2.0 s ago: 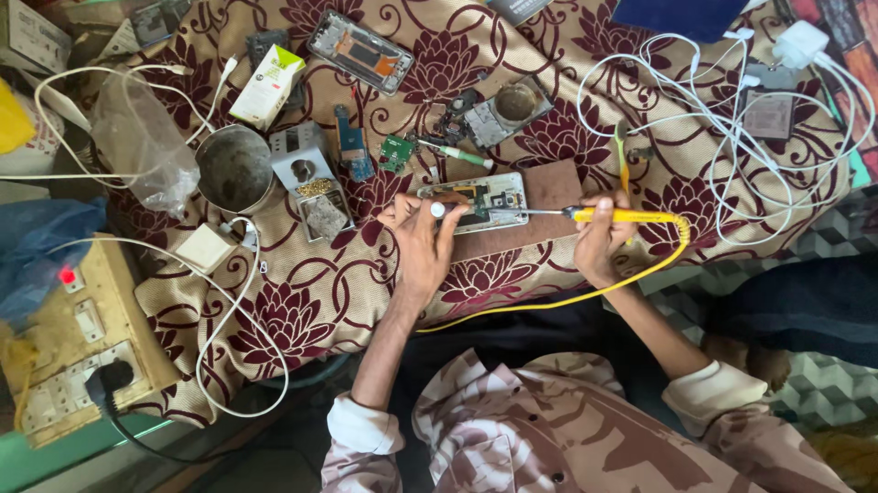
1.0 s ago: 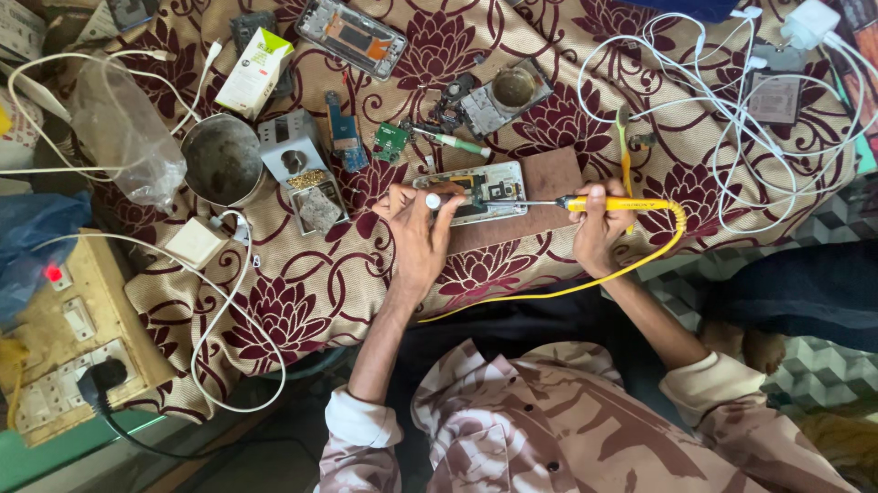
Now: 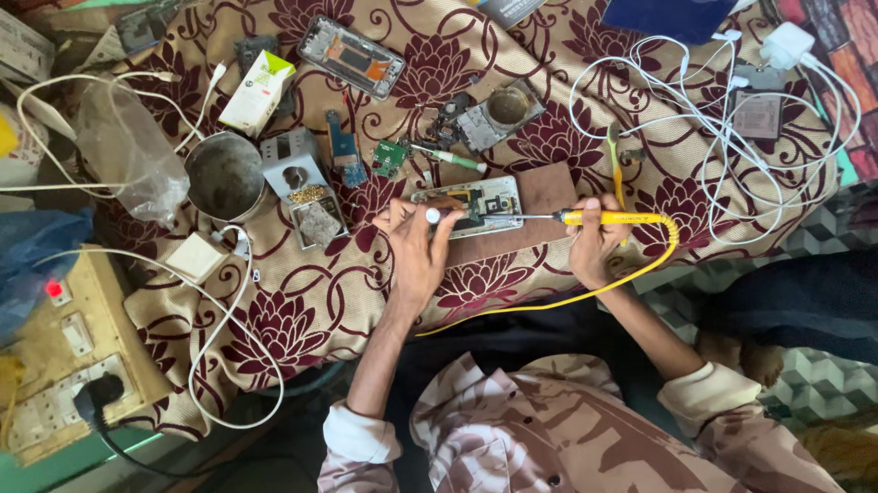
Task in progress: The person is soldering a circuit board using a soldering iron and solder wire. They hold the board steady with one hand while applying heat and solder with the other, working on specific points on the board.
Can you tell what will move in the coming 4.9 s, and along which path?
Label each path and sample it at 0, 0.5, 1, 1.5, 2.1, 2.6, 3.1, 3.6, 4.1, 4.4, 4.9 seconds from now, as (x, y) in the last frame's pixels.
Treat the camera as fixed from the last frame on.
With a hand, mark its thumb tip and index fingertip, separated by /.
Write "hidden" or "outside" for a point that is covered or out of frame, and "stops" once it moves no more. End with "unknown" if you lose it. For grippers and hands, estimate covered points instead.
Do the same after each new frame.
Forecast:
yellow soldering iron: (578, 218) (576, 220) (563, 213) (534, 230) (540, 211) (548, 189) (561, 221) (572, 225) (599, 147) (565, 124) (552, 102)
left hand: (457, 218)/(455, 209) (460, 216)/(454, 211) (456, 217)/(451, 210) (454, 220)/(450, 213) (454, 217)/(439, 213) (456, 225)/(447, 218) (447, 221)/(447, 212) (439, 223)/(436, 212) stops
right hand: (591, 199)/(582, 215) (585, 202)/(583, 218) (541, 199)/(558, 221) (522, 200)/(539, 229) (526, 192)/(538, 214) (531, 179)/(551, 202) (532, 205)/(553, 228) (560, 216)/(566, 228) (578, 128)/(580, 132) (543, 105)/(550, 127) (529, 84)/(542, 100)

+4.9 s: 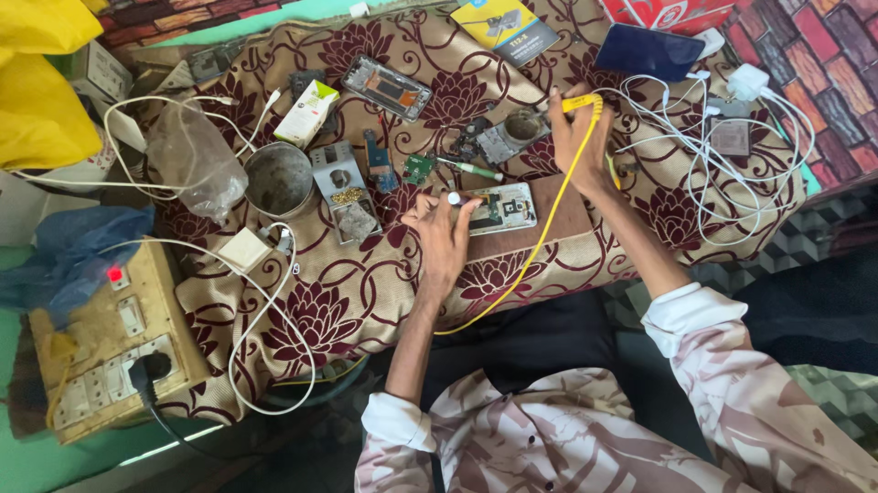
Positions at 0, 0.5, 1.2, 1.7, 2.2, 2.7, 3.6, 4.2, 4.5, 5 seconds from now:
yellow soldering iron: (568, 105) (620, 150) (596, 210) (590, 209) (586, 208) (588, 207) (592, 209) (589, 208) (588, 204) (565, 169)
right hand: (550, 91)/(559, 105) (623, 148)/(621, 139) (603, 192)/(600, 199) (595, 189)/(592, 198) (593, 188)/(590, 198) (594, 188)/(591, 197) (599, 184)/(597, 191) (597, 185)/(596, 191) (593, 178)/(592, 187) (548, 163)/(557, 165)

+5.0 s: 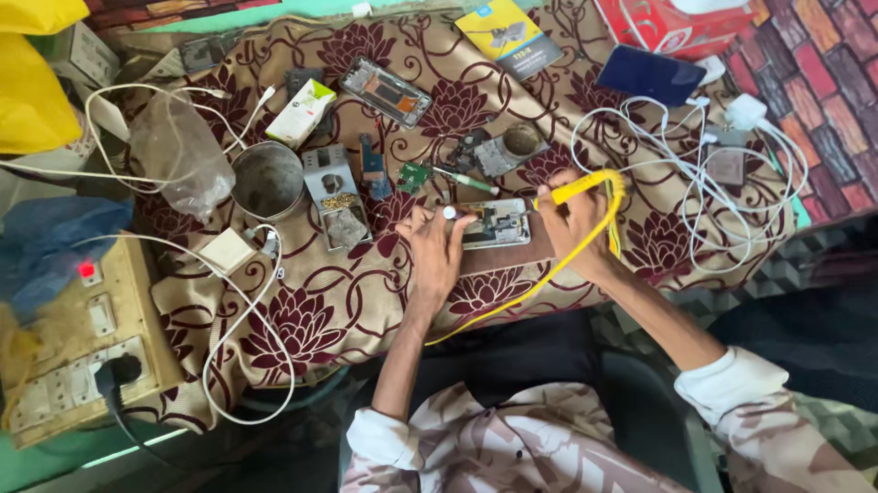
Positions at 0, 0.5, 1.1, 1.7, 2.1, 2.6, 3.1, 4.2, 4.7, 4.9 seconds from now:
yellow soldering iron: (560, 196) (545, 207) (549, 204) (542, 202) (560, 194) (556, 192) (553, 190) (576, 217) (607, 220) (619, 218)
small screwdriver with white cap: (450, 215) (445, 211) (451, 214) (424, 204) (446, 200) (445, 201) (452, 205) (460, 214) stops
left hand: (464, 219)/(469, 216) (462, 217)/(466, 215) (466, 220)/(473, 218) (440, 208)/(453, 204) (458, 203)/(469, 198) (455, 205)/(465, 201) (462, 210)/(470, 208) (463, 219)/(478, 212) (467, 216)/(475, 213) (471, 212)/(478, 211)
right hand: (543, 189)/(552, 191) (529, 199)/(546, 214) (530, 198)/(546, 211) (529, 197)/(543, 209) (541, 194)/(557, 208) (536, 190)/(553, 204) (532, 190)/(551, 203) (576, 207)/(574, 216) (621, 210)/(606, 212) (633, 209)/(618, 215)

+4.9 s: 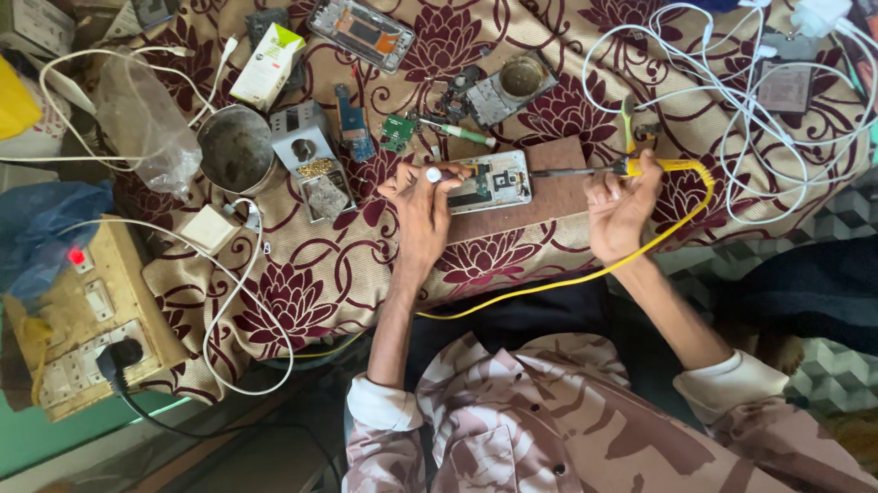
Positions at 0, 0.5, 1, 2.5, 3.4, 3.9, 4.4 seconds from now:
yellow soldering iron: (635, 166) (588, 186) (617, 183) (621, 195) stops
small screwdriver with white cap: (434, 177) (438, 178) (431, 189) (429, 233) (446, 190) (422, 215) (440, 202)
left hand: (450, 175)/(459, 173) (451, 179)/(461, 178) (448, 191)/(459, 188) (450, 226)/(456, 227) (453, 196)/(462, 185) (437, 209)/(445, 208) (455, 202)/(463, 194)
right hand: (652, 154)/(634, 162) (585, 183)/(595, 178) (636, 169)/(623, 173) (631, 201)/(617, 190) (627, 198)/(616, 184) (622, 199)/(610, 186) (631, 195)/(617, 184)

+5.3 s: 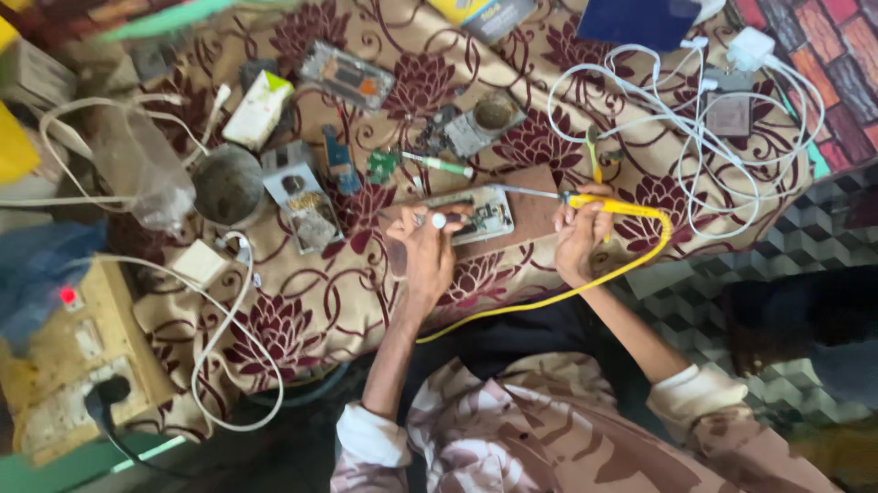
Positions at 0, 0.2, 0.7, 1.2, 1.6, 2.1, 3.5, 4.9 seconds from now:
small screwdriver with white cap: (439, 220) (423, 222) (441, 216) (411, 220) (441, 218) (401, 206) (423, 224) (442, 231)
left hand: (446, 225)/(459, 219) (436, 221)/(444, 217) (451, 224)/(459, 221) (427, 219)/(436, 216) (446, 225)/(458, 215) (416, 206)/(426, 198) (437, 224)/(444, 220) (444, 232)/(457, 220)
right hand: (602, 197)/(583, 186) (604, 193)/(586, 185) (605, 195)/(586, 187) (603, 196)/(586, 191) (601, 200)/(583, 192) (619, 191)/(596, 181) (608, 197)/(590, 189) (596, 206)/(583, 209)

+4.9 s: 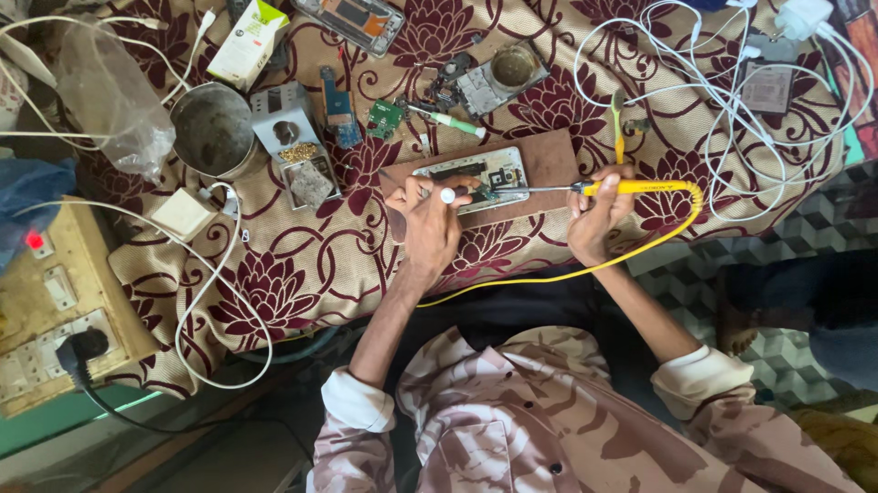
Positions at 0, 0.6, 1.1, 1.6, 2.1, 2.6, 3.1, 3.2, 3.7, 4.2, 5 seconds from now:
yellow soldering iron: (598, 188) (586, 200) (563, 199) (565, 202) (598, 124) (556, 66) (554, 43) (550, 41) (582, 47) (632, 146) (605, 187)
small screwdriver with white cap: (449, 196) (447, 196) (448, 195) (444, 196) (446, 197) (444, 192) (439, 185) (439, 184) (438, 186) (439, 188) (416, 190)
left hand: (450, 197)/(465, 185) (452, 200)/(465, 183) (451, 202)/(460, 186) (451, 200)/(464, 184) (451, 199)/(463, 187) (451, 199)/(461, 187) (446, 195)/(455, 180) (446, 195)/(455, 179) (446, 195)/(459, 179) (444, 199)/(453, 182) (434, 195)/(432, 193)
right hand: (615, 179)/(600, 182) (592, 187)/(587, 193) (548, 178)/(562, 202) (545, 182)/(563, 203) (599, 115)/(606, 122) (549, 52)/(559, 64) (540, 28)/(553, 39) (536, 25)/(549, 37) (569, 32)/(579, 46) (657, 122)/(636, 139) (626, 172)/(608, 178)

